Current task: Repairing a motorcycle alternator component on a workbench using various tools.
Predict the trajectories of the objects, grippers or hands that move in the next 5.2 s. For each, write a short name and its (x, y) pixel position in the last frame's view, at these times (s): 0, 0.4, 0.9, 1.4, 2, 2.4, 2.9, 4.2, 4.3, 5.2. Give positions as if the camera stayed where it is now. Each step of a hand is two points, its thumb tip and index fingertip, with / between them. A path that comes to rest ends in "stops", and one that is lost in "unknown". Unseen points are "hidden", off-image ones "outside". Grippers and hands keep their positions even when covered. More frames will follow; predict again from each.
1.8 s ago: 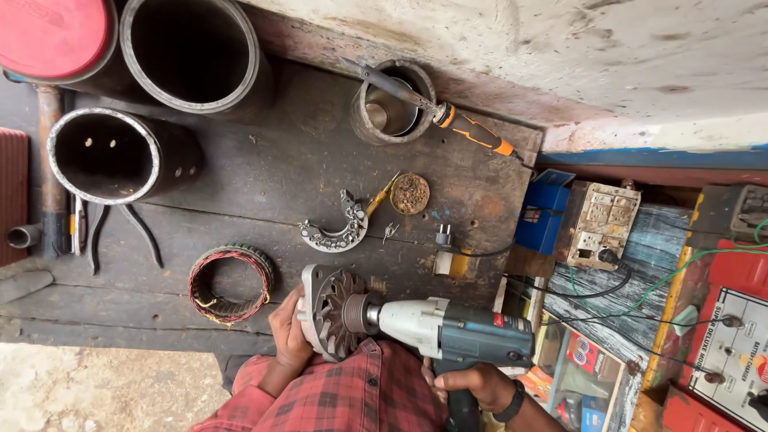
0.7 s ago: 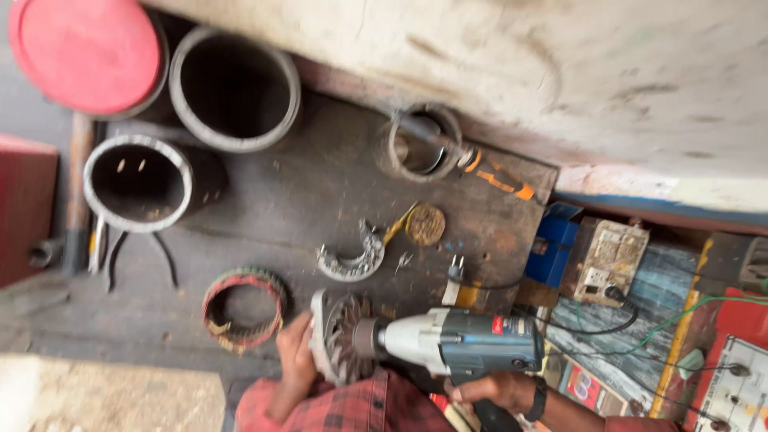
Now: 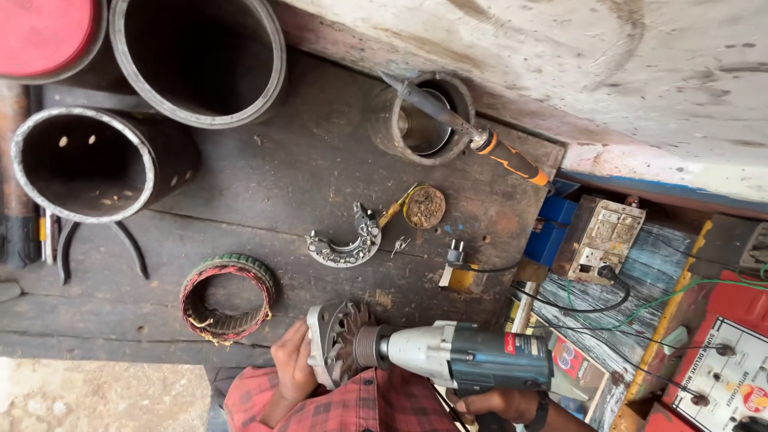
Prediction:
grey and teal impact wrench: (461, 358) (461, 361) (457, 354) (467, 342) (479, 350) (471, 361) (478, 365) (482, 346) (482, 341) (483, 337)
alternator rotor housing with pulley: (343, 343) (343, 346) (343, 344) (343, 335) (351, 356) (351, 367) (352, 355) (379, 348) (380, 346) (386, 344)
left hand: (308, 336)/(313, 320) (309, 336)/(314, 321) (309, 337)/(315, 327) (305, 322)/(318, 309) (317, 385)/(309, 348) (350, 389)/(318, 354) (333, 356)/(307, 311) (381, 300)/(366, 288) (383, 301)/(367, 289) (388, 297)/(368, 297)
right hand: (460, 407)/(454, 403) (461, 408)/(452, 397) (459, 405)/(446, 389) (480, 400)/(449, 377) (491, 405)/(454, 379) (481, 413)/(454, 387) (486, 412)/(458, 389) (483, 384)/(448, 364) (484, 387)/(449, 364) (479, 383)/(448, 363)

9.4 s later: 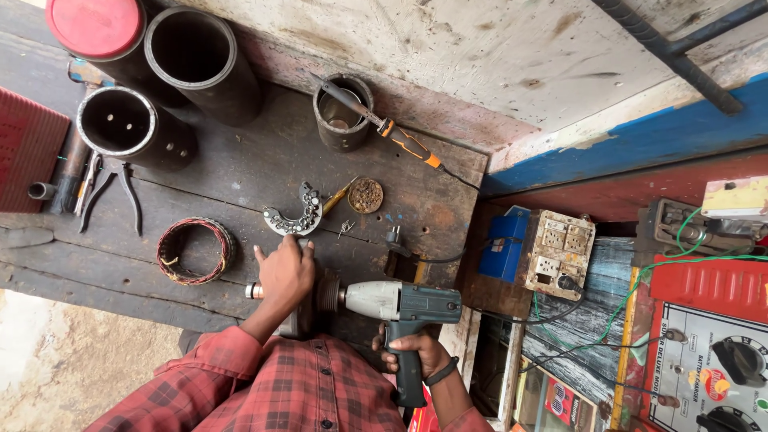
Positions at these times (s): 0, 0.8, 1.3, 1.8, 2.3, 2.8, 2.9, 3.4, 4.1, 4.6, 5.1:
alternator rotor housing with pulley: (307, 299) (306, 300) (306, 298) (306, 298) (305, 298) (299, 293) (302, 291) (288, 297) (298, 300) (308, 301) (309, 299)
left hand: (309, 245)/(295, 245) (308, 246)/(292, 247) (308, 245)/(293, 245) (309, 243)/(293, 245) (309, 241)/(303, 229) (312, 238)/(305, 232) (314, 233)/(307, 230) (308, 248)/(317, 243) (308, 246)/(308, 237) stops
right hand: (398, 343)/(382, 331) (396, 344)/(380, 333) (396, 343)/(380, 333) (395, 343)/(379, 333) (399, 333)/(382, 330) (388, 361)/(375, 335) (391, 357)/(381, 332) (388, 341)/(375, 334) (394, 344)/(379, 331) (401, 346)/(385, 333) (402, 342)/(388, 330)

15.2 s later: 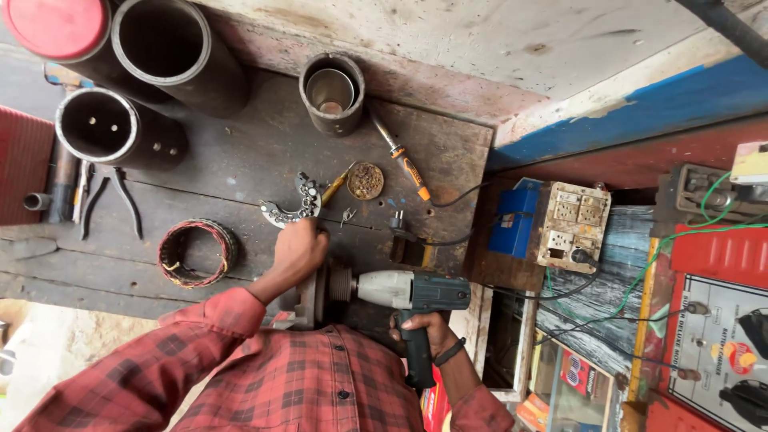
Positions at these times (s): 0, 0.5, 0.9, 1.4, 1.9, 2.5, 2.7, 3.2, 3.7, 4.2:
grey and teal impact wrench: (413, 293) (409, 290) (411, 293) (414, 290) (447, 307) (436, 296) (438, 283) (435, 267) stops
left hand: (322, 233)/(321, 234) (312, 234)/(314, 233) (315, 234)/(313, 235) (313, 233)/(312, 233) (313, 231)/(312, 229) (309, 232)/(311, 231) stops
right hand: (411, 325)/(394, 324) (408, 321)/(393, 320) (413, 328)/(382, 310) (420, 328)/(388, 313) (443, 345)/(418, 329) (429, 329)/(407, 316) (431, 316)/(410, 303) (415, 288)/(418, 288) (422, 295)/(434, 293) (326, 298)/(344, 257)

